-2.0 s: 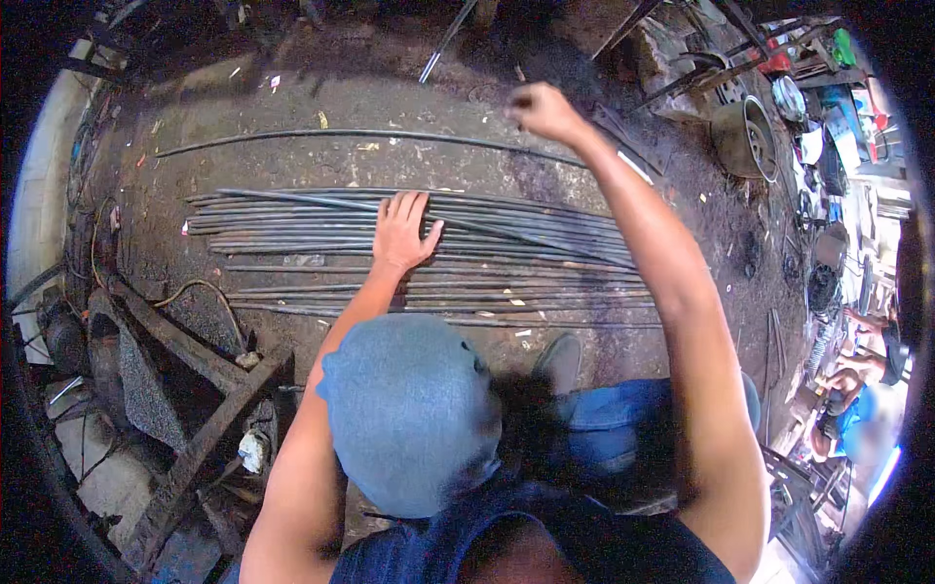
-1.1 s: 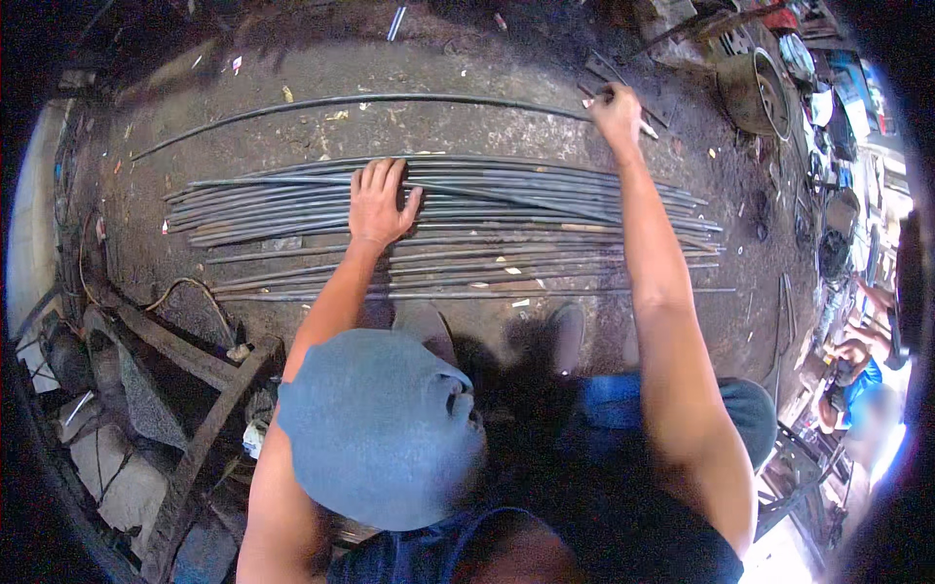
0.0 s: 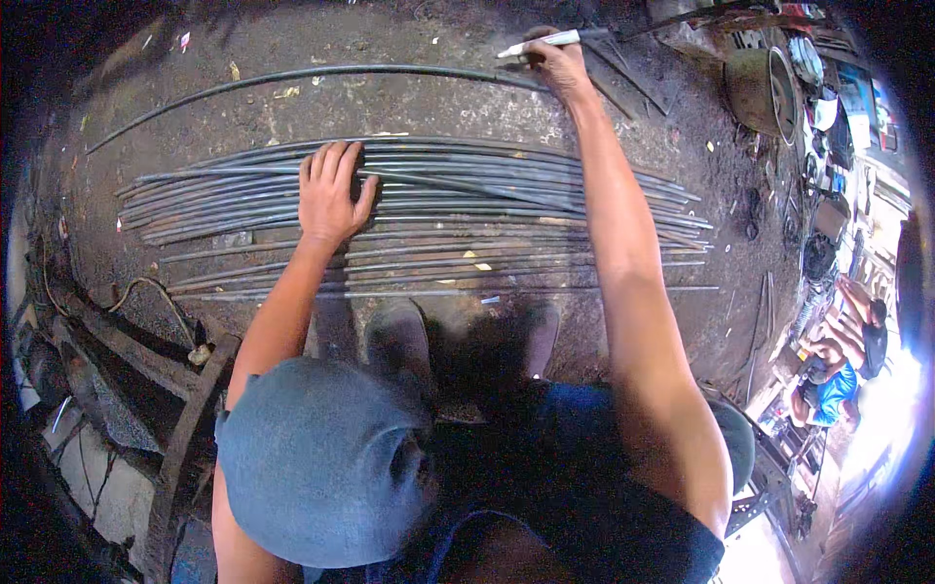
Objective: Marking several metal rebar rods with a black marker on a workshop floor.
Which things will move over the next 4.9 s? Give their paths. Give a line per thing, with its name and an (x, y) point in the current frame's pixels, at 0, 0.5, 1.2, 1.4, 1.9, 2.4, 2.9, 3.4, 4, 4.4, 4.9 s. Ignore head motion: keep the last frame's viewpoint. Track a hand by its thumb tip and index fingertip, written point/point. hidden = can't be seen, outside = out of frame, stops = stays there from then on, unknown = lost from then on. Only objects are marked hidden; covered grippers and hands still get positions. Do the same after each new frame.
white marker with black cap: (552, 41) (548, 49) (545, 48) (546, 50) (569, 46) (561, 180) (539, 161) (474, 102) (597, 90) (603, 90) (491, 143)
long steel rod: (416, 174) (416, 174) (416, 174) (416, 174) (416, 174) (419, 173) (377, 130) (374, 92) (391, 89) (350, 91) (349, 94)
short rusty rod piece: (611, 98) (611, 98) (611, 98) (611, 98) (611, 98) (611, 98) (611, 98) (611, 98) (611, 98) (542, 116) (460, 146)
left hand: (373, 176)/(356, 141) (372, 177)/(357, 142) (372, 178)/(356, 142) (372, 177)/(356, 142) (375, 177)/(357, 144) (381, 172)/(367, 156) (331, 133)/(317, 119) (281, 103)/(252, 84) (286, 101)/(249, 93) (284, 103)/(269, 92) (303, 128)/(297, 125)
right hand: (524, 41)/(525, 36) (521, 52)/(523, 55) (518, 54)/(519, 54) (517, 57)/(520, 57) (548, 35)/(545, 35) (544, 190)/(544, 160) (538, 156)/(521, 136) (487, 102)/(483, 75) (595, 89)/(605, 70) (608, 89)/(611, 69) (504, 138)/(494, 115)

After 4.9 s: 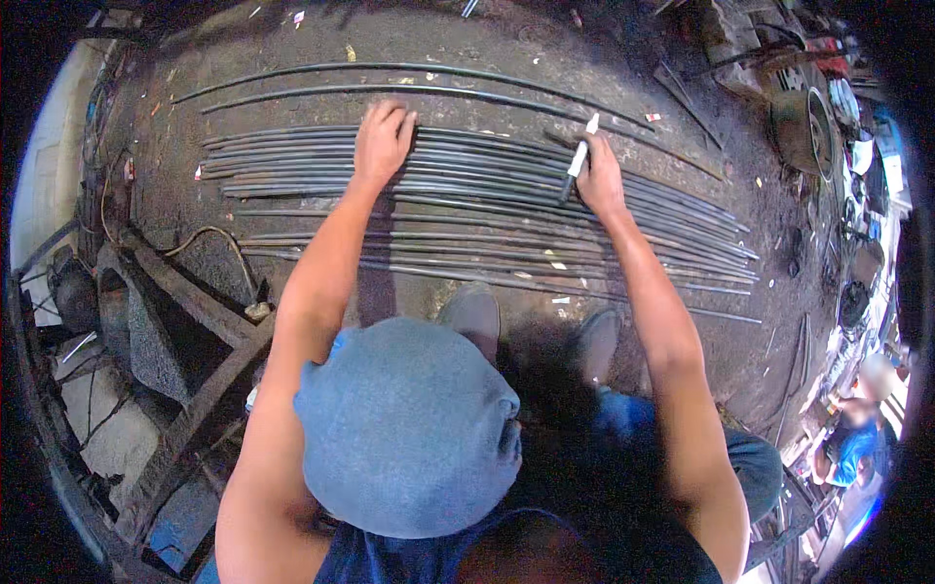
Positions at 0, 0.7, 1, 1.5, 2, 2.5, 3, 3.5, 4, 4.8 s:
white marker with black cap: (580, 155) (578, 163) (575, 162) (573, 154) (562, 120) (695, 161) (576, 123) (661, 159) (520, 98) (404, 97)
long steel rod: (465, 93) (465, 93) (465, 93) (465, 93) (466, 95) (532, 112) (528, 113) (590, 134) (586, 128) (561, 119)
short rusty rod piece: (567, 143) (561, 157) (558, 150) (564, 134) (556, 125) (549, 116) (542, 108) hidden hidden (349, 94)
left hand: (413, 117)/(406, 114) (438, 145)/(421, 129) (427, 153)/(412, 134) (408, 128)/(401, 110) (390, 93)/(392, 84) (544, 120)/(545, 109) (399, 107)/(394, 90) (506, 115)/(505, 109) (383, 107)/(368, 95) (380, 104)/(367, 94)
right hand: (588, 156)/(581, 134) (589, 164)/(578, 142) (583, 165)/(578, 144) (582, 156)/(577, 134) (573, 127)/(557, 100) (705, 164)/(708, 146) (582, 128)/(570, 99) (666, 163)/(666, 139) (525, 108)/(519, 82) (414, 103)/(401, 77)

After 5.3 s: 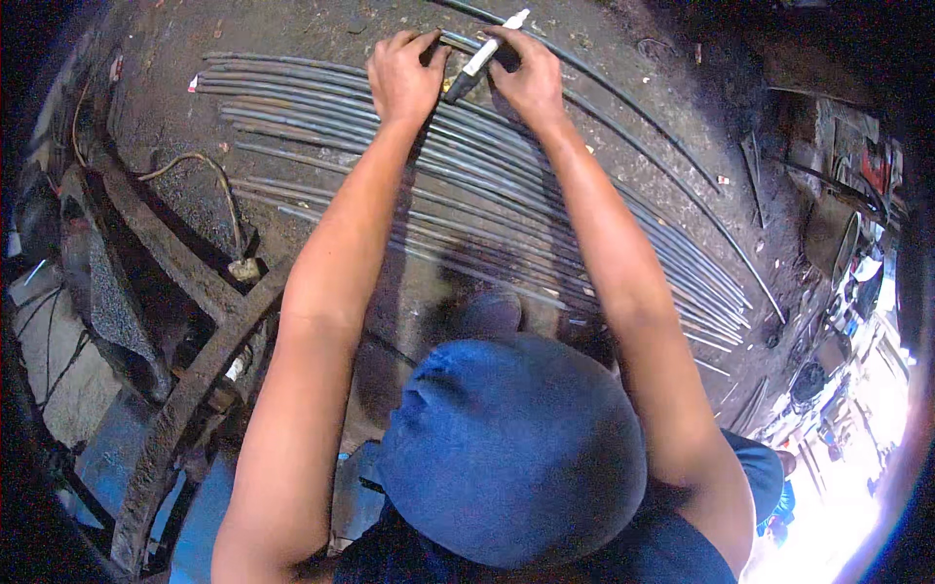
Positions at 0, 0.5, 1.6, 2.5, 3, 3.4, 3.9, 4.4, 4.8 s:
white marker with black cap: (485, 54) (649, 78) (610, 98) (610, 97) (609, 99) (603, 101) (612, 94) (612, 92) (653, 101)
long steel rod: (657, 164) (662, 166) (640, 145) (637, 142) (638, 143) (637, 143) (639, 141) stops
short rusty rod piece: (465, 50) (489, 59) stops
left hand: (445, 49)/(435, 34) (448, 46)/(429, 24) (520, 89)/(531, 72) (517, 88)/(532, 71) (517, 88)/(531, 72) (515, 88)/(531, 72) (516, 87)/(532, 70) stops
right hand: (493, 61)/(490, 28) (623, 73)/(614, 77) (557, 88)/(572, 89) (558, 85)/(571, 84) (558, 85)/(572, 83) (554, 89)/(566, 88) (561, 81)/(574, 82) (558, 81)/(571, 81) (625, 82)/(618, 74)

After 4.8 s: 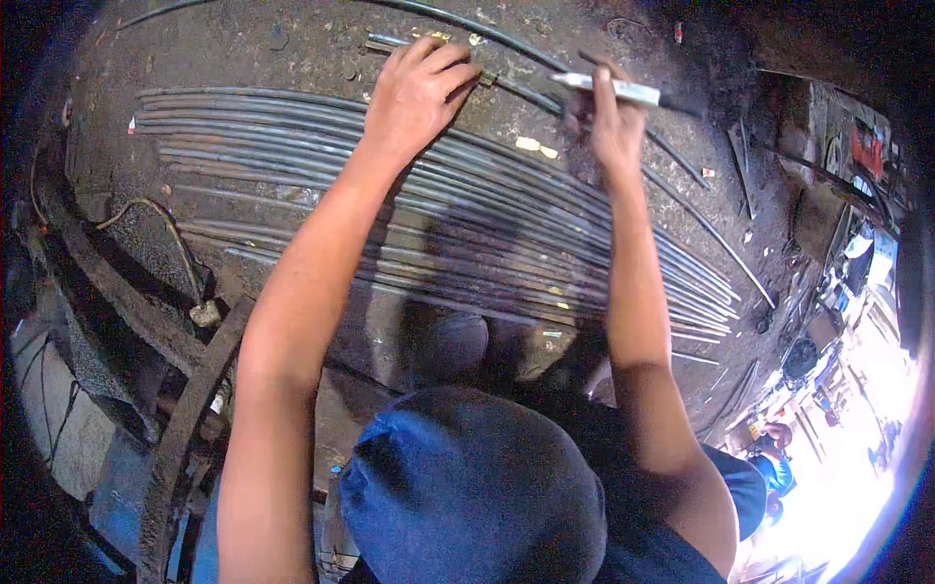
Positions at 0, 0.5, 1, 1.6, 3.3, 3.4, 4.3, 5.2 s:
white marker with black cap: (621, 91) (639, 175) (618, 168) (475, 88) (533, 117) (519, 109) (647, 221) (656, 209)
long steel rod: (614, 143) (626, 156) (631, 159) (572, 120) (441, 56) (444, 54) (469, 66) (480, 72)
short rusty rod piece: (430, 63) (429, 61) (425, 63) (380, 101) (391, 101) (396, 102) (627, 177) (628, 175)
left hand: (467, 86)/(476, 68) (459, 83)/(461, 71) (455, 78)/(459, 67) (383, 107)/(373, 86) (431, 115)/(442, 101) (431, 113)/(441, 99) (623, 181)/(636, 170) (594, 150)/(603, 136)
right hand: (587, 71)/(579, 61) (622, 157)/(631, 140) (630, 163)/(636, 139) (491, 76)/(481, 48) (549, 107)/(551, 84) (531, 94)/(531, 71) (655, 204)/(670, 192) (666, 209)/(684, 196)

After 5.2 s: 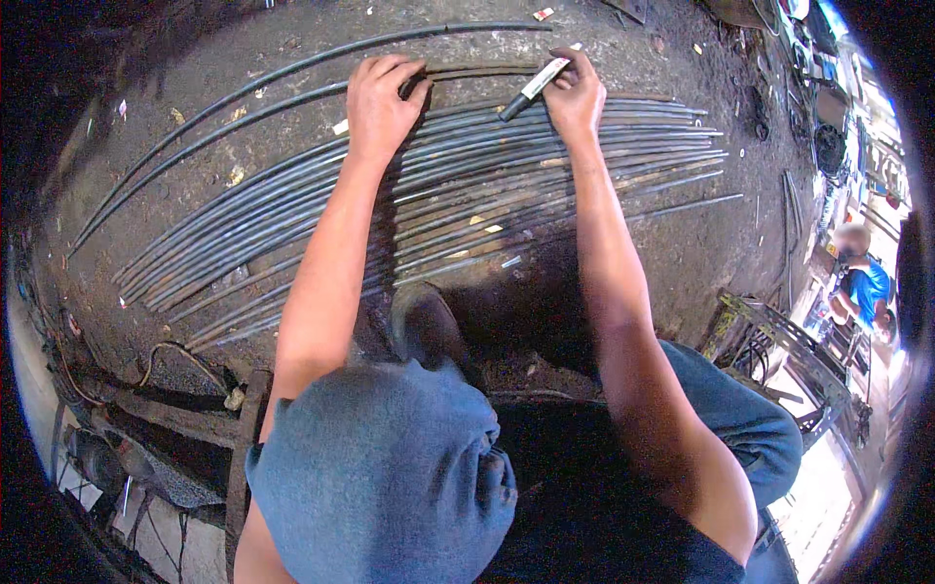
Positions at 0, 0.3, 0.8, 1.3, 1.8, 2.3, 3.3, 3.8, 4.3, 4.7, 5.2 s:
white marker with black cap: (538, 83) (540, 80) (536, 81) (633, 68) (502, 22) (487, 28) (489, 28) (487, 30) (489, 30) (486, 28) (494, 32)
long steel rod: (289, 104) (289, 105) (287, 106) (291, 103) (279, 108) stops
short rusty rod piece: (479, 74) (478, 74) (477, 75) (481, 74) (451, 75) (426, 78) stops
right hand: (548, 77)/(553, 52) (551, 77)/(556, 51) (550, 77)/(557, 50) (601, 58)/(595, 62) (460, 43)/(462, 37) (443, 51)/(458, 50) (441, 47)/(455, 46) (436, 52)/(453, 49) (438, 52)/(453, 47) (438, 47)/(452, 45) (443, 51)/(458, 51)

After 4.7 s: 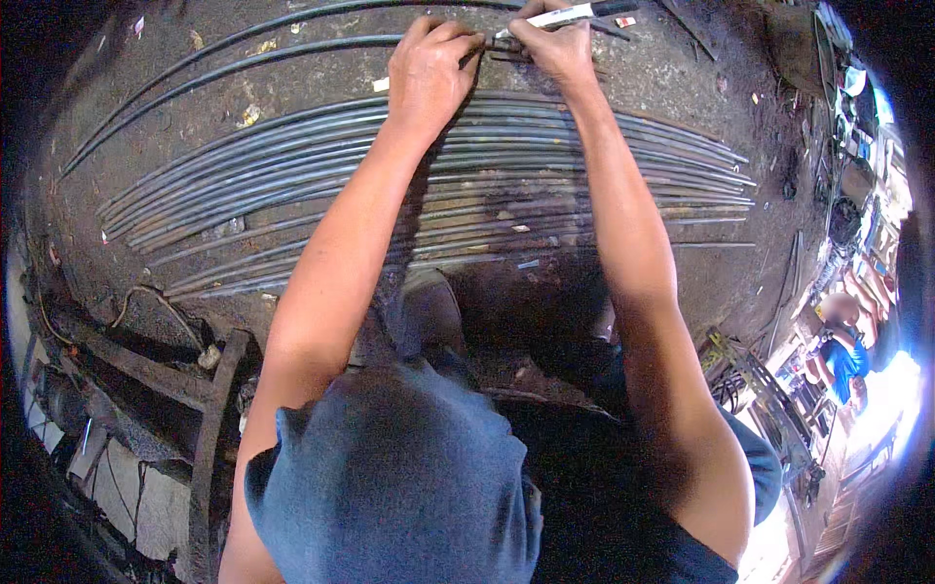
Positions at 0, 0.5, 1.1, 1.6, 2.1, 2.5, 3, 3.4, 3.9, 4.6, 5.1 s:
white marker with black cap: (562, 18) (570, 24) (569, 31) (572, 30) (570, 29) (585, 51) (516, 45) (397, 26) (399, 30) outside outside
long steel rod: (310, 48) (309, 47) (305, 47) (307, 46) (309, 46) (309, 47) (304, 47) (271, 56) (271, 54) (282, 22) (283, 24)
short rusty rod piece: (514, 60) (514, 60) (514, 60) (514, 60) (514, 60) (514, 60) (392, 87) (356, 134) (339, 67) stops
left hand: (475, 54)/(483, 35) (476, 52)/(482, 37) (472, 52)/(480, 35) (471, 54)/(481, 35) (471, 53)/(481, 33) (479, 49)/(483, 33) (418, 59)/(411, 44) (257, 99)/(279, 107) (201, 84)/(201, 65) (227, 25)/(225, 17) (226, 48)/(217, 36)
right hand: (505, 22)/(520, 25) (509, 28)/(526, 32) (504, 36)/(527, 38) (504, 35)/(527, 38) (501, 34)/(523, 37) (562, 58)/(556, 41) (528, 72)/(528, 47) (416, 43)/(414, 20) (440, 38)/(423, 17) outside (469, 8)/outside

